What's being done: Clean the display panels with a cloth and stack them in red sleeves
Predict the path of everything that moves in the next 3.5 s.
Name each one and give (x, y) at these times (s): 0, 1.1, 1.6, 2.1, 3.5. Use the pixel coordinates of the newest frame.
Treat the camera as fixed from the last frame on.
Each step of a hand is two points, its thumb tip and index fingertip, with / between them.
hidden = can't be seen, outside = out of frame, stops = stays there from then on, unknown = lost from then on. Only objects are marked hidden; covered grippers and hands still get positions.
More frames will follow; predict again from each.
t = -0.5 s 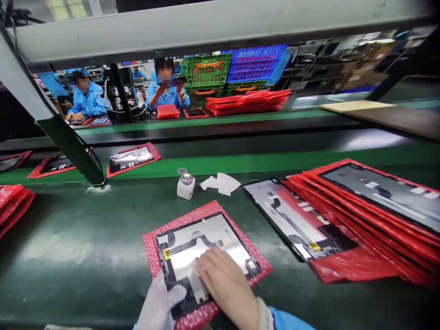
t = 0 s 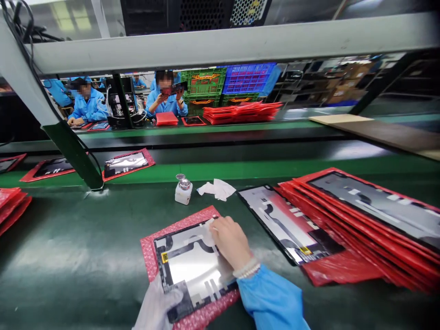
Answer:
white cleaning cloth: (209, 232) (226, 235) (211, 215) (201, 237) (252, 317)
display panel: (196, 266) (205, 276) (202, 278) (206, 276) (208, 275)
left hand: (184, 290)/(181, 252) (164, 275)/(171, 255) (177, 301)/(179, 285) (176, 310)/(177, 309) (164, 285)/(171, 275)
right hand: (212, 226)/(210, 232) (229, 234)/(224, 237) (209, 222)/(208, 229) (202, 237)/(201, 243) (266, 326)/(254, 325)

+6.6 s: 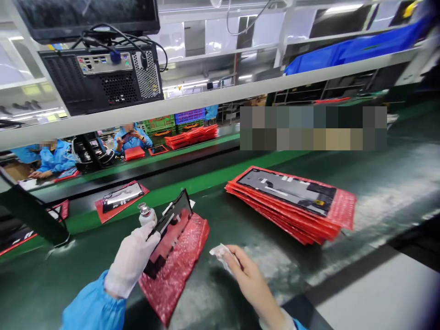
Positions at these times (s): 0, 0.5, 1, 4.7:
white cleaning cloth: (222, 256) (191, 237) (212, 270) (171, 314)
display panel: (168, 234) (151, 271) (164, 279) hidden
left hand: (153, 239)/(161, 239) (120, 253)/(131, 246) (148, 287)/(151, 269) unknown
right hand: (224, 249)/(219, 250) (189, 230)/(187, 233) (206, 259)/(205, 265) (186, 288)/(187, 297)

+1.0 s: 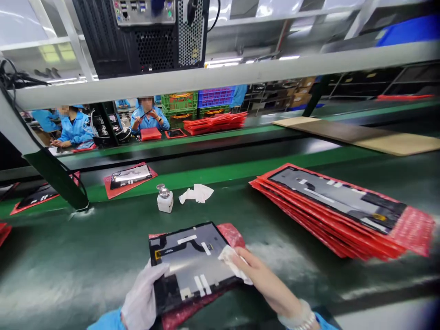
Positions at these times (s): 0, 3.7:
white cleaning cloth: (234, 262) (186, 292)
right hand: (229, 251)/(225, 256) (203, 273)/(202, 280)

